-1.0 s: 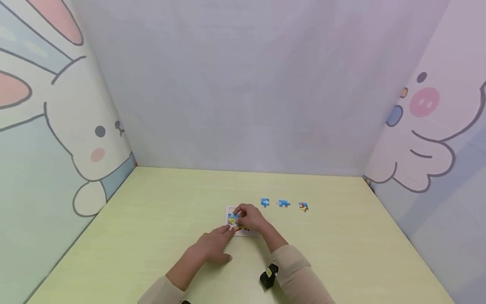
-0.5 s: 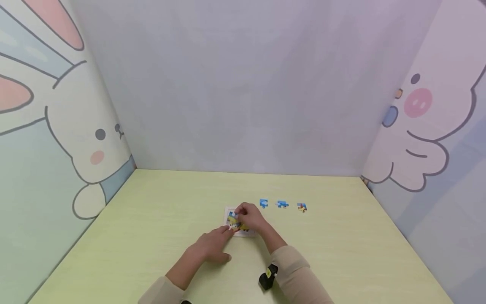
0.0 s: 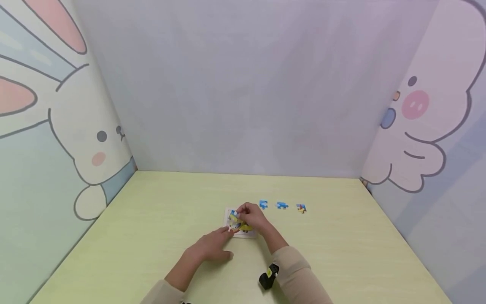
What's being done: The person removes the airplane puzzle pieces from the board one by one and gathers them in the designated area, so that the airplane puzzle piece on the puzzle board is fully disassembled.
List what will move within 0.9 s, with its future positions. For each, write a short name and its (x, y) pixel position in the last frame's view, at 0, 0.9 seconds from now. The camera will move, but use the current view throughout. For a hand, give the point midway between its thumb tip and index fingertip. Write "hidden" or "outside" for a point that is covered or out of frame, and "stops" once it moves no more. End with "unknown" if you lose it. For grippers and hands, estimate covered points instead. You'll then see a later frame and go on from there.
blue and yellow puzzle edge piece: (235, 216) (254, 209)
right hand: (237, 216) (258, 209)

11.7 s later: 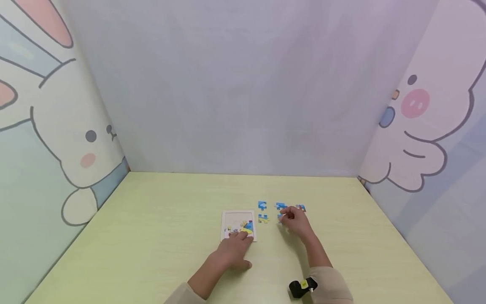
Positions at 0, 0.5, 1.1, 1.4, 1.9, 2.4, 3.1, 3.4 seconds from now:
right hand: (282, 219) (263, 221) (252, 228) stops

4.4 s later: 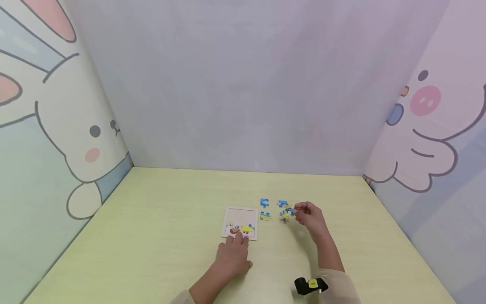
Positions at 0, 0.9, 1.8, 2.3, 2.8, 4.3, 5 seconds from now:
blue, yellow and red puzzle piece: (289, 213) (308, 219) stops
right hand: (296, 211) (314, 219) (314, 216) (304, 212) (286, 211) (234, 222) (232, 227)

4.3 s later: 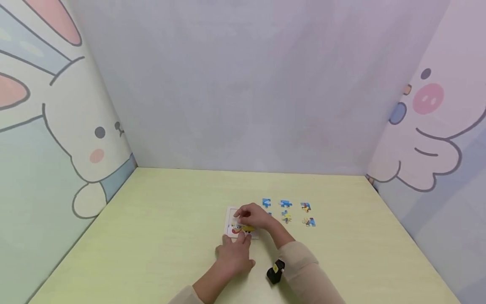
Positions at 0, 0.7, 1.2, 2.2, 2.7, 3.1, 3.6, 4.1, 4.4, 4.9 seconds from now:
white and red corner puzzle piece: (233, 229) (233, 227) (232, 227) (234, 223) (241, 217) (250, 225) (264, 229) (267, 232) stops
right hand: (237, 221) (234, 226) (233, 226) (236, 220) (245, 214) (253, 222) (267, 226) (270, 229) stops

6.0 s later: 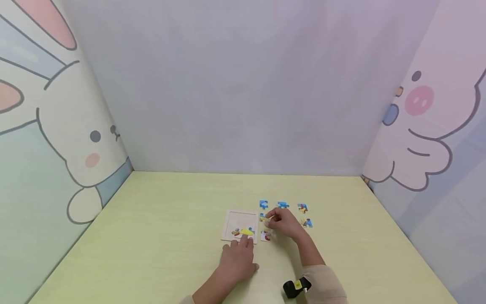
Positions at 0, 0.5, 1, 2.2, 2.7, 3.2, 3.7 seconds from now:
white, yellow and red puzzle piece: (238, 232) (238, 232) (238, 232) (237, 231) (237, 231) (241, 226) (253, 230)
right hand: (267, 224) (254, 221) (242, 223) (237, 232) (235, 232) (240, 224) (253, 227)

